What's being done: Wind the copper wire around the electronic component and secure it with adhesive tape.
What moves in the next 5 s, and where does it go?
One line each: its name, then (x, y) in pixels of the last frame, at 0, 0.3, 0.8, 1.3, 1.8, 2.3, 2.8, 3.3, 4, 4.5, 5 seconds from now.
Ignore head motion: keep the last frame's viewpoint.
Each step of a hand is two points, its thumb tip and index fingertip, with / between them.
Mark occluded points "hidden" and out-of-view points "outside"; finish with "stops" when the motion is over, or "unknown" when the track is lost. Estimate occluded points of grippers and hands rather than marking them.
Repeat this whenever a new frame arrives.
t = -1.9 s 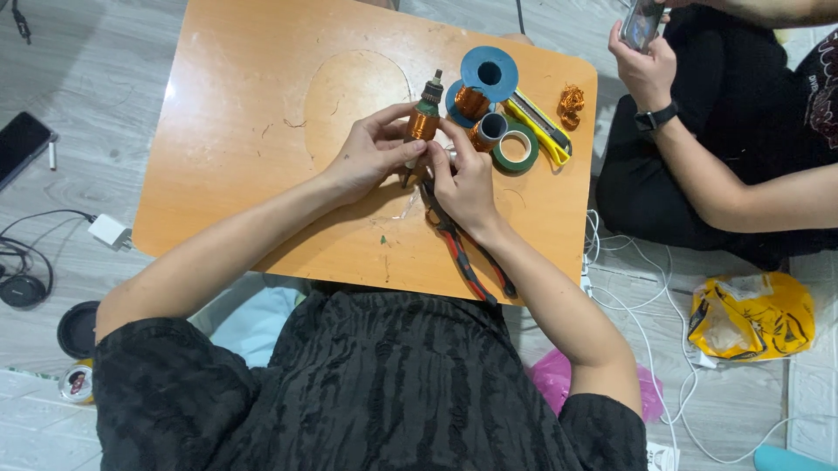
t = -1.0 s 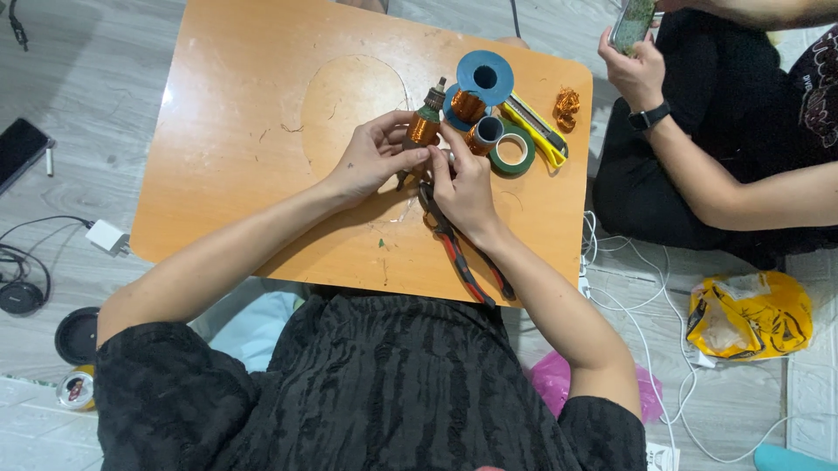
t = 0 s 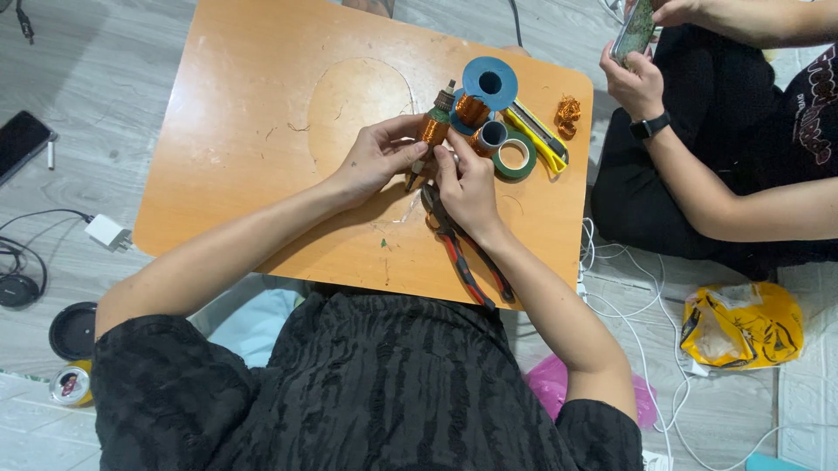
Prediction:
right hand: (441, 145)/(435, 120) (437, 147)/(424, 128) (436, 145)/(430, 132) (435, 144)/(430, 146) (433, 144)/(431, 147) (436, 145)/(432, 145) (433, 145)/(430, 147) (429, 147)/(426, 141) (432, 147)/(428, 139) (432, 148)/(429, 131) (432, 150)/(427, 132)

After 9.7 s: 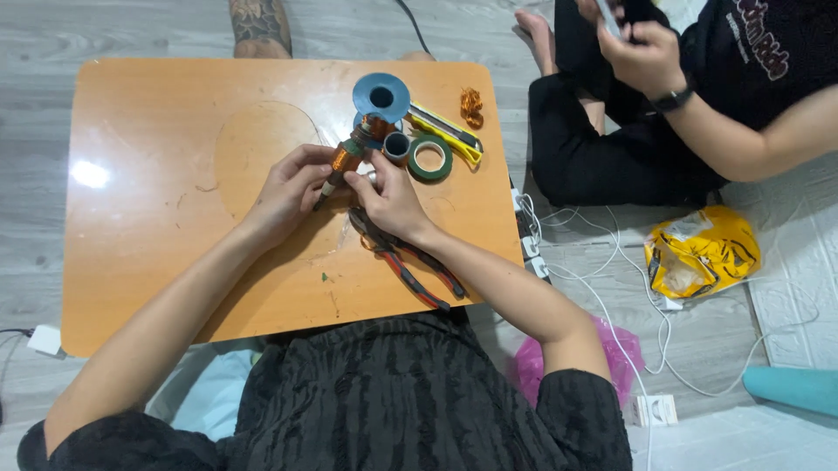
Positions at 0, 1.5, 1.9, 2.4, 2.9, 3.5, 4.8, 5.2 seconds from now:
left hand: (330, 166)/(336, 151) (335, 175)/(350, 176) stops
right hand: (350, 174)/(345, 149) (351, 177)/(339, 150) (340, 179)/(331, 151) (339, 173)/(328, 147) (340, 175)/(331, 143) (348, 177)/(338, 157) stops

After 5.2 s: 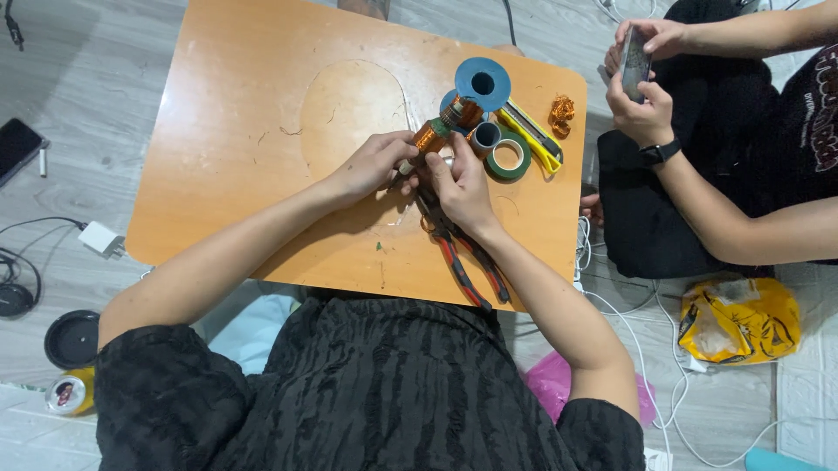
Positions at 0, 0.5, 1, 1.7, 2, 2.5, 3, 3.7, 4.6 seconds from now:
left hand: (415, 150)/(429, 155) (415, 150)/(430, 156) (415, 147)/(425, 148) (414, 143)/(423, 140) (409, 141)/(428, 137) (414, 144)/(428, 142) (410, 146)/(428, 144) (415, 144)/(432, 146) (414, 143)/(425, 149)

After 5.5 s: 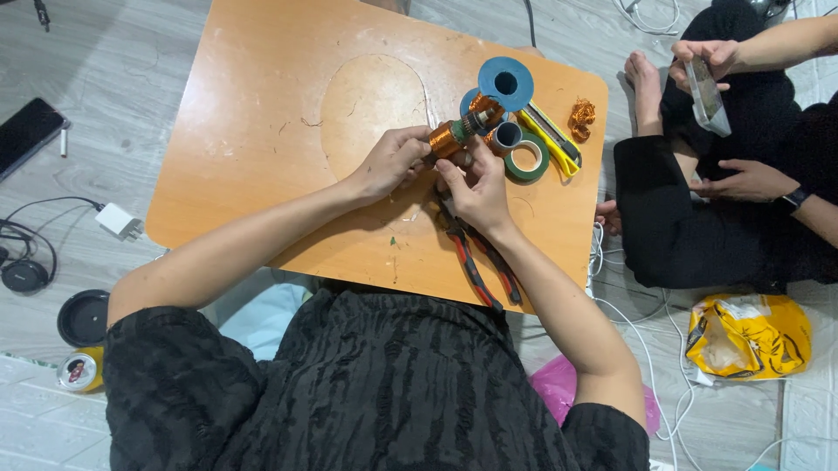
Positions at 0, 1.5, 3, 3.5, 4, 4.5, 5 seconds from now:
left hand: (428, 145)/(444, 149) (435, 146)/(442, 157) (423, 144)/(424, 161) (425, 142)/(423, 158) (432, 149)/(429, 164) (437, 147)/(437, 156) (428, 137)/(440, 149)
right hand: (438, 159)/(442, 131) (435, 157)/(442, 129) (437, 155)/(430, 145) (436, 160)/(428, 137) (439, 162)/(439, 159) (442, 156)/(441, 140) (442, 162)/(445, 131)

